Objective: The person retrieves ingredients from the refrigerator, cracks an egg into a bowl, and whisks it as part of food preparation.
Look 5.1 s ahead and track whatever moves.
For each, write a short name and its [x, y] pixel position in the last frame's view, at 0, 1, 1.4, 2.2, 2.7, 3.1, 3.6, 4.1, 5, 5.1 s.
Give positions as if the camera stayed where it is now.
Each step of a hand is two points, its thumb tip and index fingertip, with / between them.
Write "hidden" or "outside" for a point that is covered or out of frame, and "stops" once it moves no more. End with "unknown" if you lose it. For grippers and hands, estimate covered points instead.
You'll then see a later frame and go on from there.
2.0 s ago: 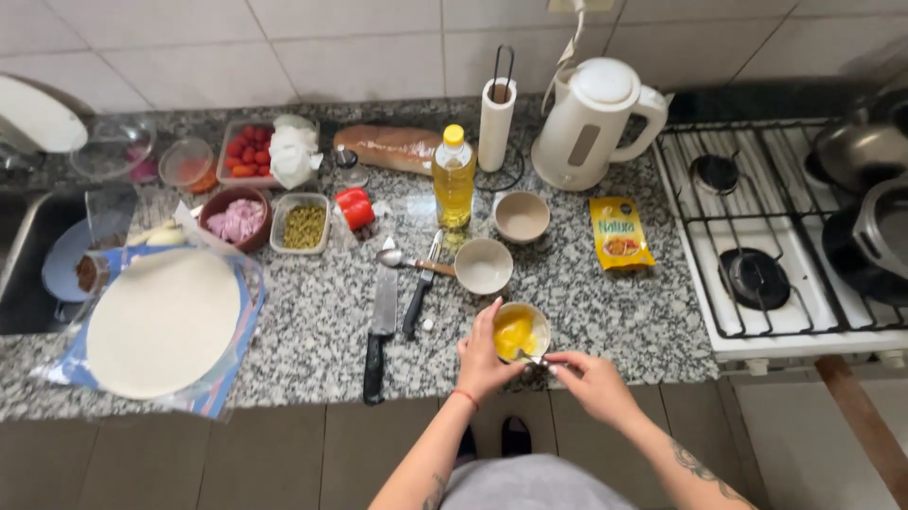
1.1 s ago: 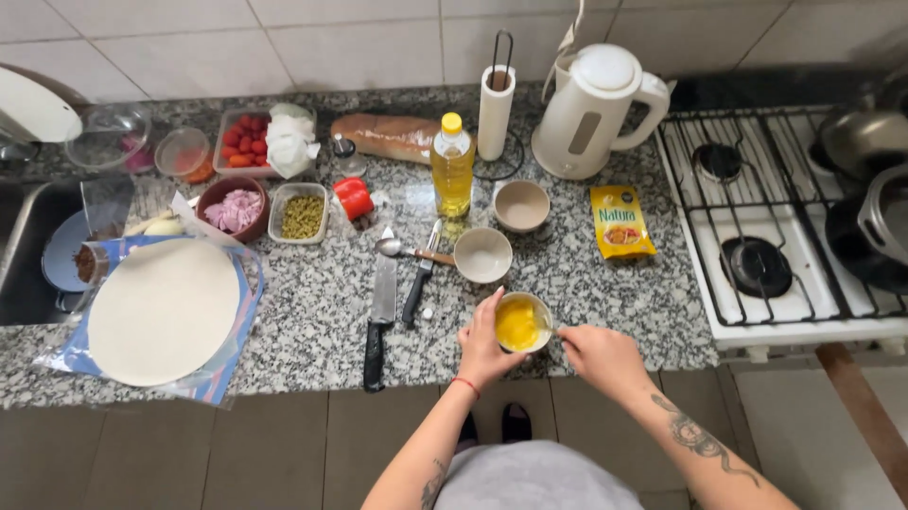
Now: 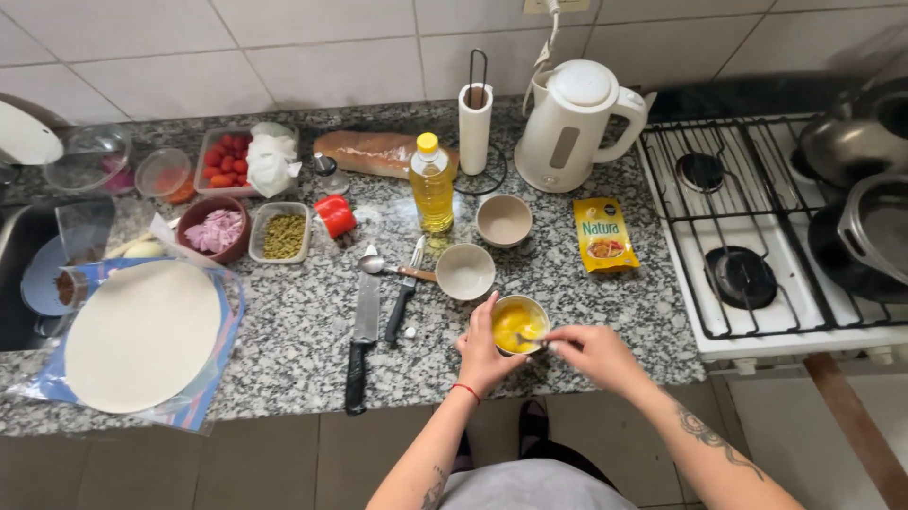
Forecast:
small bowl of beaten egg: [518, 326] [564, 261] [563, 263] [566, 263] stops
metal fork with dark brown handle: [541, 341] [598, 267] [596, 268] [595, 252] [590, 255] [587, 251] [590, 259] [602, 271] [600, 261] [603, 270]
left hand: [529, 358]/[496, 291] [581, 290]/[533, 236] [580, 294]/[532, 238] [581, 294]/[537, 239] stops
right hand: [562, 339]/[552, 331] [612, 276]/[596, 272] [610, 274]/[596, 269] [604, 270]/[601, 270] [590, 269]/[597, 271] [592, 268]/[602, 270] [594, 273]/[599, 278] [617, 268]/[604, 266] stops

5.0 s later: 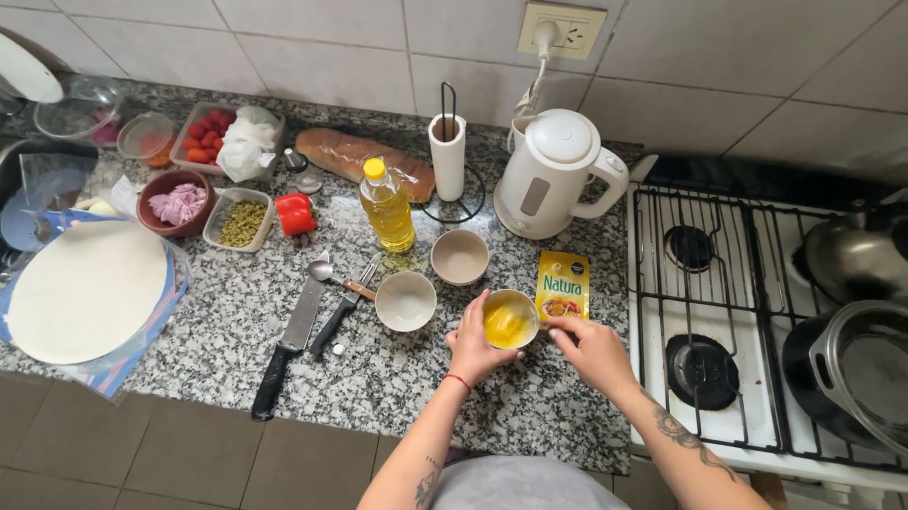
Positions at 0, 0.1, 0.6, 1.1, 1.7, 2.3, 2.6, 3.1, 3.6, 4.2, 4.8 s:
metal fork with dark brown handle: [539, 324] [538, 336] [536, 342] [542, 321] [538, 343] [542, 325] [543, 327] [542, 328] [542, 327] [535, 346] [537, 335]

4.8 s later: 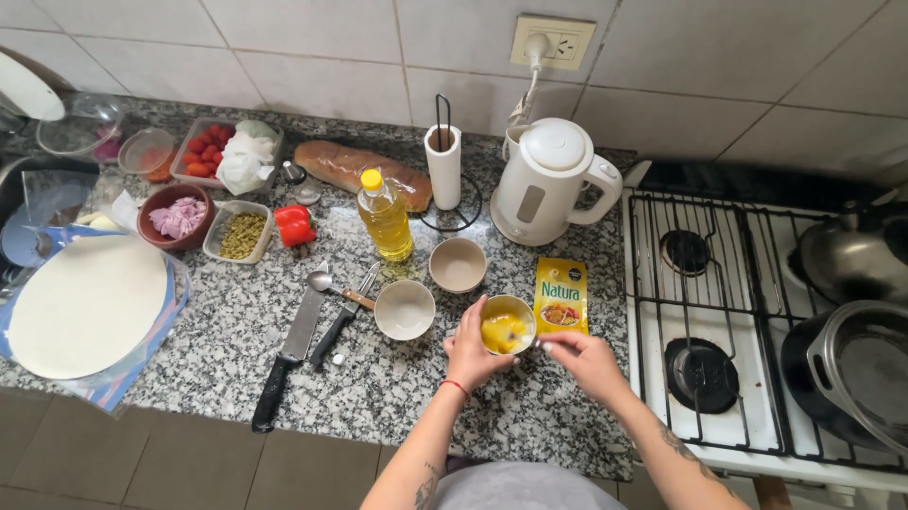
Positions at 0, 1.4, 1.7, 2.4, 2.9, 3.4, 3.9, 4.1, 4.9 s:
small bowl of beaten egg: [506, 326] [507, 326] [507, 330] [507, 329] [507, 330] [507, 329] [492, 328] stops
metal fork with dark brown handle: [535, 341] [543, 330] [541, 336] [550, 336] [554, 350] [565, 353] [581, 359] [594, 346] [594, 333]
left hand: [516, 364]/[485, 296] [516, 364]/[486, 297] [518, 365]/[486, 298] [516, 364]/[485, 300] [516, 366]/[487, 300] [517, 365]/[487, 300] [506, 360]/[471, 303] [508, 380]/[459, 311] [359, 374]/[360, 362]
right hand: [550, 349]/[540, 340] [550, 352]/[541, 345] [553, 350]/[545, 344] [579, 362]/[565, 340] [599, 380]/[569, 355] [595, 380]/[578, 358] [600, 376]/[590, 365] [612, 358]/[607, 347] [606, 344]/[605, 331]

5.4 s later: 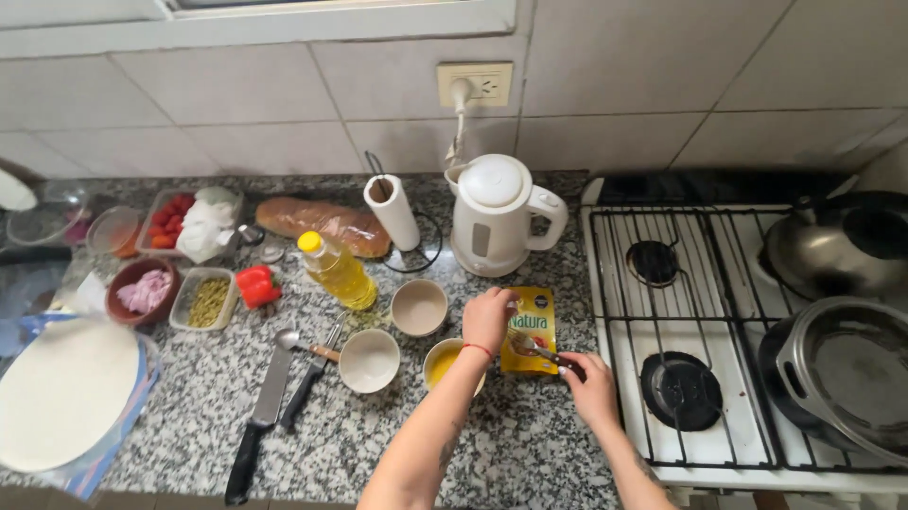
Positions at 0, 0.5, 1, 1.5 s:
left hand: [512, 307]/[514, 300] [521, 303]/[526, 300] [424, 426]/[421, 407] outside
right hand: [565, 369]/[561, 356] [568, 367]/[567, 346] [492, 388]/[475, 380] [495, 380]/[479, 382]

